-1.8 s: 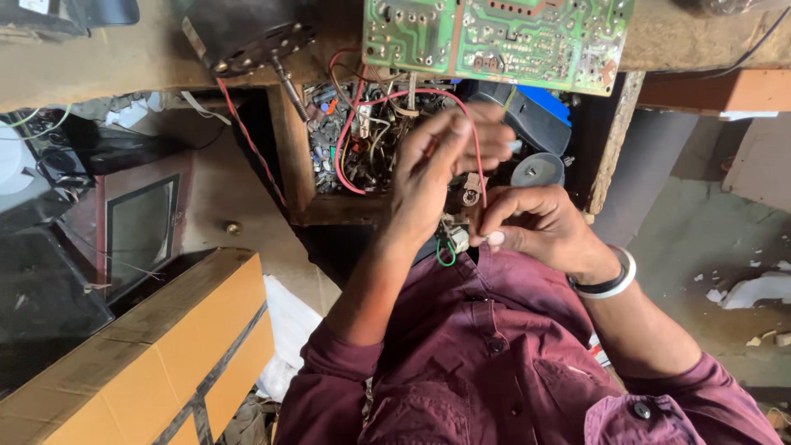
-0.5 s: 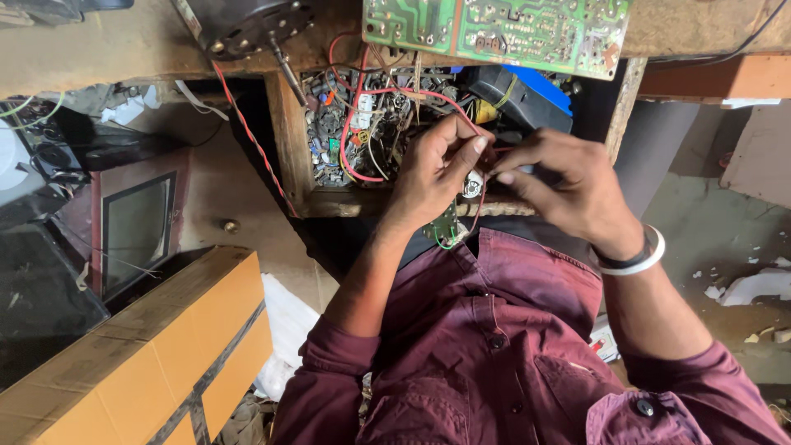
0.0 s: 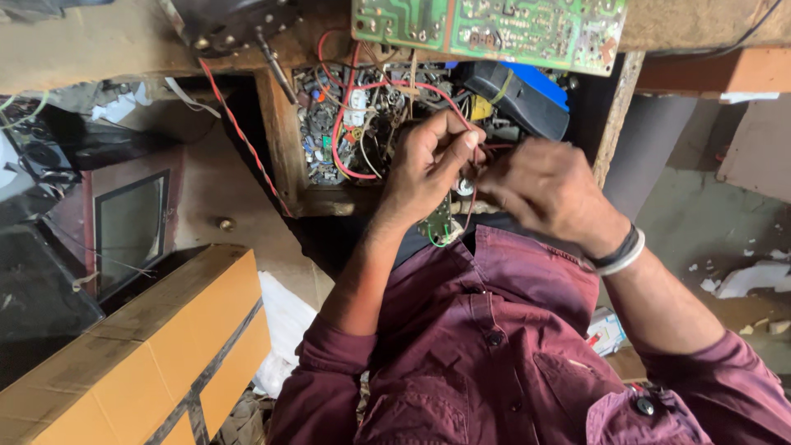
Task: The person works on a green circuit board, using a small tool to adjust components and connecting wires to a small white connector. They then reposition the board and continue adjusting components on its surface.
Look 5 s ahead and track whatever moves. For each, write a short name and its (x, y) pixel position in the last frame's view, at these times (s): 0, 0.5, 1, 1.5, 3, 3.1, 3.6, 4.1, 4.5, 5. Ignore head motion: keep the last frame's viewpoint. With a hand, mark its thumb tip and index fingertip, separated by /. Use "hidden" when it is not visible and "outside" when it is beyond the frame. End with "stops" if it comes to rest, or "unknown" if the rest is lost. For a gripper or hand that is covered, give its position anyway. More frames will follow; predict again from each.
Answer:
small red-handled screwdriver: hidden hidden hidden hidden (513, 146) (511, 153) (526, 155) (541, 139) (525, 142) (519, 164)
right hand: (492, 198)/(486, 185) (488, 193)/(489, 188) (493, 199)/(479, 194) (492, 197)/(479, 194) (524, 144)/(527, 144) (526, 152)/(524, 149) (534, 162)/(516, 145) (524, 150)/(513, 143) (502, 160)/(527, 133) (494, 164)/(511, 158)

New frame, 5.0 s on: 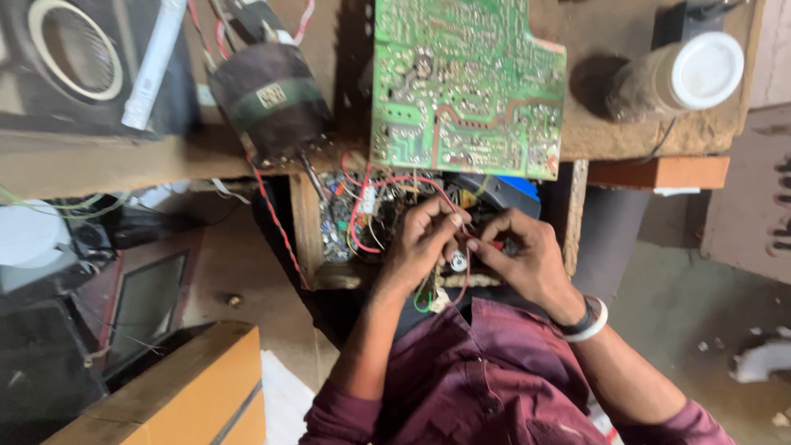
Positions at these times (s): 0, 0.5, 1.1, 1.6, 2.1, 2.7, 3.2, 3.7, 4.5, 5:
small red-handled screwdriver: (494, 245) (495, 244) (489, 245) hidden hidden hidden (467, 268) hidden hidden hidden
left hand: (458, 218)/(465, 224) (465, 218)/(468, 225) (457, 215)/(463, 217) (452, 216)/(459, 218) (444, 217)/(452, 219) (430, 205)/(440, 203) (433, 208)/(442, 206) (415, 244)/(431, 264) (383, 239)/(410, 265) (382, 237)/(411, 262)
right hand: (474, 245)/(488, 240) (478, 251)/(471, 238) (474, 254)/(463, 246) (477, 265)/(459, 258) (468, 278)/(451, 270) (460, 270)/(446, 262) (468, 276)/(459, 261) (487, 260)/(481, 251) (451, 276)/(446, 275) (456, 266)/(448, 268)

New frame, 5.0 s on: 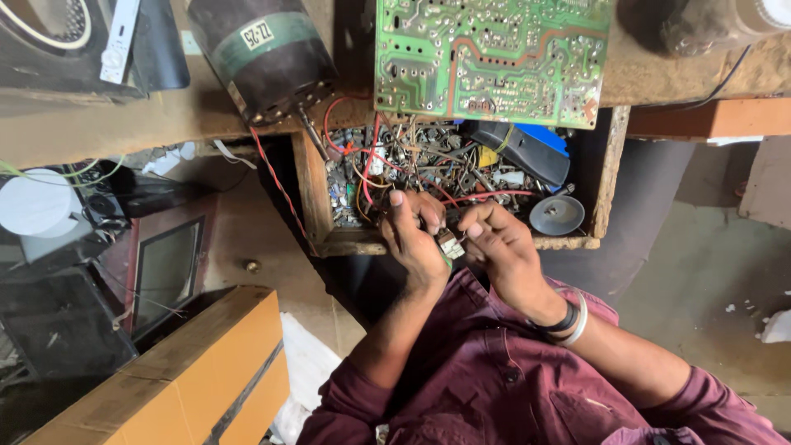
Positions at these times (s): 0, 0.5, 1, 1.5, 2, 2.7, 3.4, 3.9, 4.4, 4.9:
small circuit board with white connector and attached wires: (450, 247) (443, 251) (440, 251) (438, 242) (464, 206) (460, 220) (448, 227) (441, 224) (442, 218) (444, 212)
left hand: (394, 196)/(425, 223) (385, 199)/(423, 228) (380, 197)/(419, 227) (373, 196)/(413, 213) (486, 219)/(460, 186) (468, 230)/(465, 191) (438, 204)/(465, 173) (434, 193)/(460, 162) (436, 187)/(462, 157) (437, 184)/(465, 156)
right hand: (474, 226)/(466, 228) (466, 236)/(462, 230) (467, 235)/(462, 232) (468, 228)/(472, 220) (480, 192)/(483, 181) (484, 183)/(485, 180) (466, 187)/(465, 180) (463, 201)/(462, 189) (466, 190)/(462, 181) (464, 186)/(455, 180)

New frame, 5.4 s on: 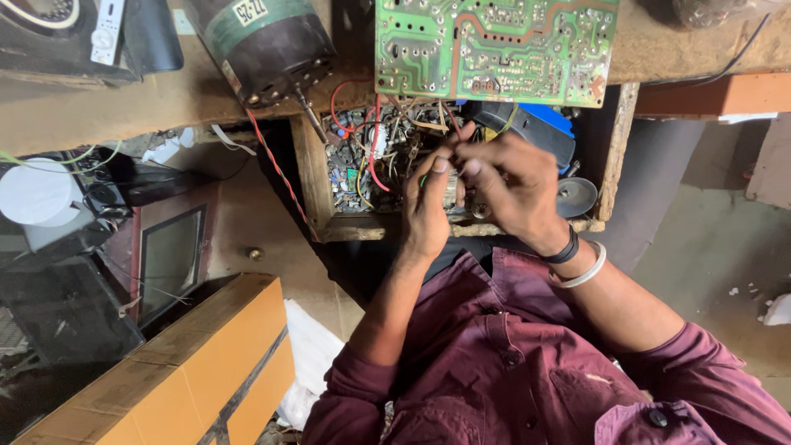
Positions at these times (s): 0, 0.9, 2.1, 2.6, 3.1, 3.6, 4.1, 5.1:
right hand: (468, 165)/(463, 153) (483, 162)/(482, 151) (485, 162)/(485, 152) (479, 165)/(477, 154) (477, 166)/(475, 156) (468, 175)/(464, 165) (477, 166)/(478, 153) (469, 168)/(472, 160)

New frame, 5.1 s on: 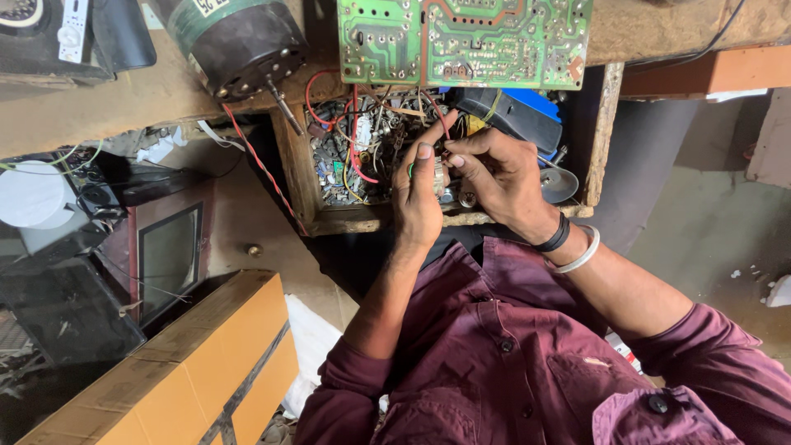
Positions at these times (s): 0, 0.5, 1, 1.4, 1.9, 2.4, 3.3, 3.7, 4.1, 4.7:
small red-handled screwdriver: hidden hidden hidden hidden hidden hidden hidden (481, 148) (460, 162) (454, 161)
left hand: (422, 145)/(448, 117) (419, 148)/(446, 118) (416, 147)/(441, 117) (408, 145)/(436, 115) (438, 148)/(468, 121) (433, 149)/(460, 122) (420, 139)/(454, 107) (463, 183)/(452, 125) (462, 178)/(453, 129) (422, 174)/(442, 131)
right hand: (453, 156)/(456, 148) (449, 158)/(449, 150) (513, 267)/(523, 283) (609, 405)/(621, 396) (605, 406)/(605, 397) (598, 417)/(588, 407) (500, 350)/(474, 337) (492, 151)/(488, 134) (470, 162)/(470, 154) (464, 163)/(466, 155)

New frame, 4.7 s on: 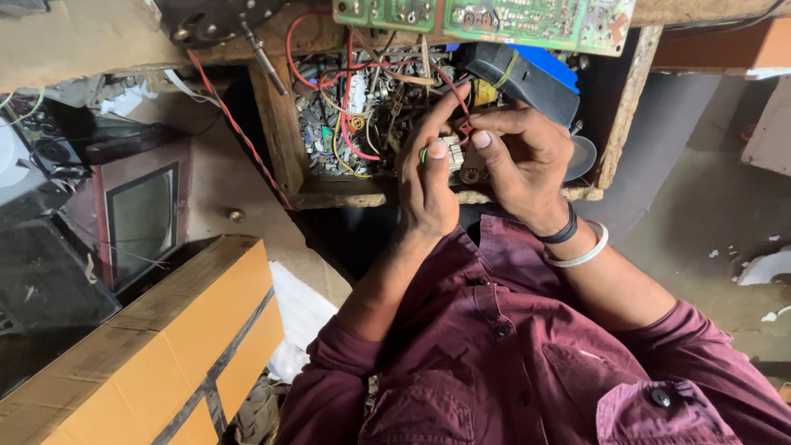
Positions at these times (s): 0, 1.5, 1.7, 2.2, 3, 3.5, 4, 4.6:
small circuit board with white connector and attached wires: (451, 152) (449, 158) (447, 156) (446, 155) (457, 155) (468, 157) (472, 153) (462, 158)
small red-handled screwdriver: (467, 127) (464, 130) (464, 133) (456, 134) (498, 107) hidden hidden hidden
left hand: (433, 140)/(456, 90) (428, 145)/(449, 94) (426, 145)/(448, 98) (427, 144)/(446, 97) (448, 146)/(459, 97) (472, 153)/(469, 100) (472, 150)/(470, 94) (444, 149)/(460, 94)
right hand: (478, 130)/(481, 121) (482, 132)/(481, 122) (476, 136)/(479, 121) (468, 141)/(470, 124) (501, 118)/(500, 100) (487, 145)/(488, 151) (490, 139)/(489, 146) (504, 119)/(494, 134)

